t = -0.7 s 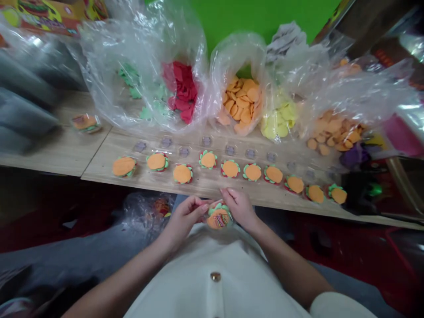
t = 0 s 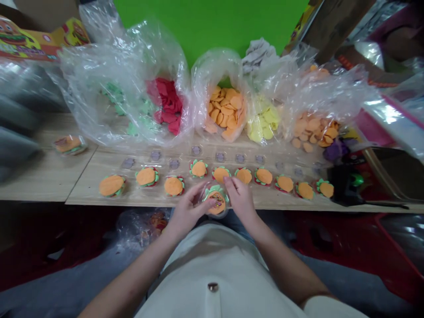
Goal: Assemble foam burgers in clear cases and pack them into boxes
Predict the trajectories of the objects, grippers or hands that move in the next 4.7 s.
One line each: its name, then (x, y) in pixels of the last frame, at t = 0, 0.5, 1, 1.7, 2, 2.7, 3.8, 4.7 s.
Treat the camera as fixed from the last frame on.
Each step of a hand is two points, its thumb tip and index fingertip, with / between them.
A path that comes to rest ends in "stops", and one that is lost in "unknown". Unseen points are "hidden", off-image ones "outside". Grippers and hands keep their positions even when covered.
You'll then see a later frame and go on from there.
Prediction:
foam burger in clear case: (216, 201) (222, 190) (221, 200) (215, 223) (215, 242) (223, 254) (230, 253) (233, 250)
left hand: (216, 202)/(213, 183) (223, 195)/(214, 179) (219, 195)/(219, 184) (207, 216)/(206, 215) (210, 227)/(211, 228) (222, 240)/(225, 241) (235, 241)/(239, 240) (238, 240)/(240, 237)
right hand: (227, 176)/(229, 191) (240, 178)/(230, 184) (237, 184)/(231, 193) (223, 203)/(226, 214) (219, 217)/(227, 231) (226, 246)/(232, 249) (242, 249)/(242, 251) (244, 247)/(246, 248)

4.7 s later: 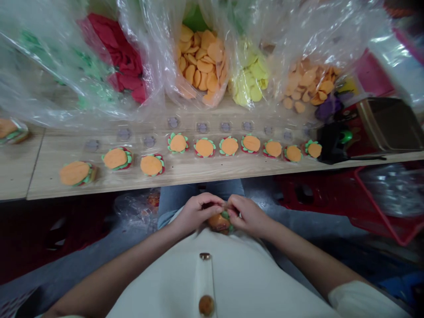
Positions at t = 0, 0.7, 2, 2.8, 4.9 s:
foam burger in clear case: (221, 219) (220, 221) (196, 219) (200, 226) (203, 230)
left hand: (222, 211)/(225, 207) (224, 207)/(225, 208) (196, 211)/(200, 206) (203, 215)/(207, 216) (206, 219)/(209, 222)
right hand: (230, 215)/(231, 216) (227, 213)/(231, 215) (210, 215)/(211, 215) (211, 223)/(212, 224) (210, 227)/(212, 227)

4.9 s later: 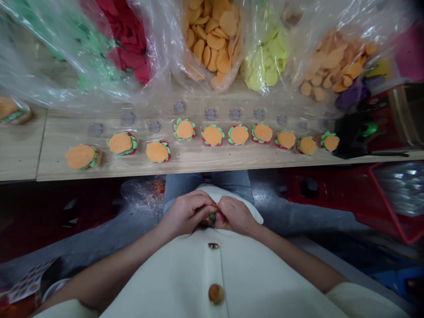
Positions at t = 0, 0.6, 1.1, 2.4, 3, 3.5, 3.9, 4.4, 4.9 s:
foam burger in clear case: (210, 218) (217, 168) (210, 153) (209, 150) (198, 149) (200, 161) (198, 162) (169, 160) (167, 142)
orange foam bun piece: hidden hidden hidden (214, 147) (202, 143) (209, 159) (214, 171) hidden hidden
left hand: (214, 209)/(217, 212) (193, 152)/(208, 150) (197, 147)/(213, 144) (195, 151)/(192, 132) (175, 140)/(192, 127) (204, 164)/(194, 139) (185, 156)/(185, 137) (148, 150)/(168, 142) (137, 130)/(164, 122)
right hand: (217, 216)/(219, 216) (231, 149)/(219, 151) (203, 165)/(211, 125) (212, 164)/(214, 136) (216, 166)/(212, 137) (202, 176)/(194, 147) (220, 160)/(215, 135) (245, 153)/(236, 148) (211, 138)/(204, 121)

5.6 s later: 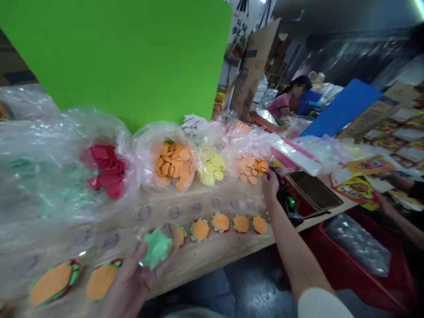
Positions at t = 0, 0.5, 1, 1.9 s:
foam burger in clear case: (156, 247) (163, 244) (167, 240) (159, 253)
orange foam bun piece: hidden hidden (261, 183) (163, 248)
left hand: (155, 244)/(155, 227) (148, 241)/(158, 229) (156, 230)/(163, 228) (141, 247)/(154, 239)

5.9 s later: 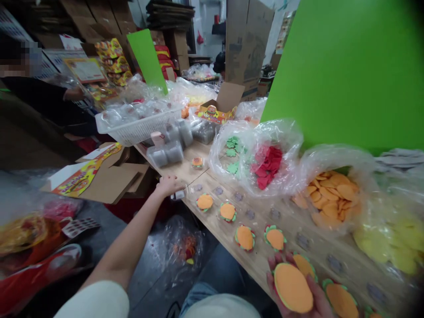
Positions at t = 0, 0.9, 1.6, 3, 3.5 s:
foam burger in clear case: hidden (263, 247) (273, 252) (271, 256) (272, 264)
orange foam bun piece: hidden (263, 249) (273, 253) (271, 256) (273, 263)
left hand: (186, 189)/(181, 183) (257, 229)/(265, 229) (280, 266)/(275, 237) (265, 239)/(275, 237) (261, 236)/(277, 247)

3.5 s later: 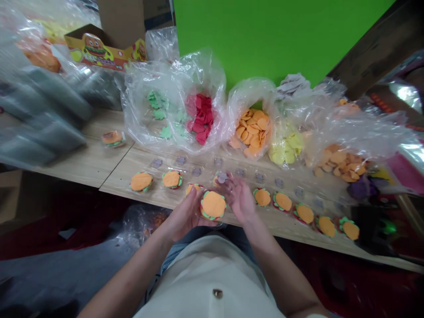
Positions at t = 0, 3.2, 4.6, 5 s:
foam burger in clear case: (213, 205) (213, 187) (230, 266) (233, 238)
white cloth: (293, 86) (294, 88) (297, 101) (297, 101)
left hand: (199, 188)/(216, 189) (214, 180)/(207, 174) (231, 267)/(233, 249) (238, 245)/(230, 224)
right hand: (239, 177)/(226, 174) (301, 93)/(298, 91) (223, 230)/(230, 246) (240, 217)/(238, 231)

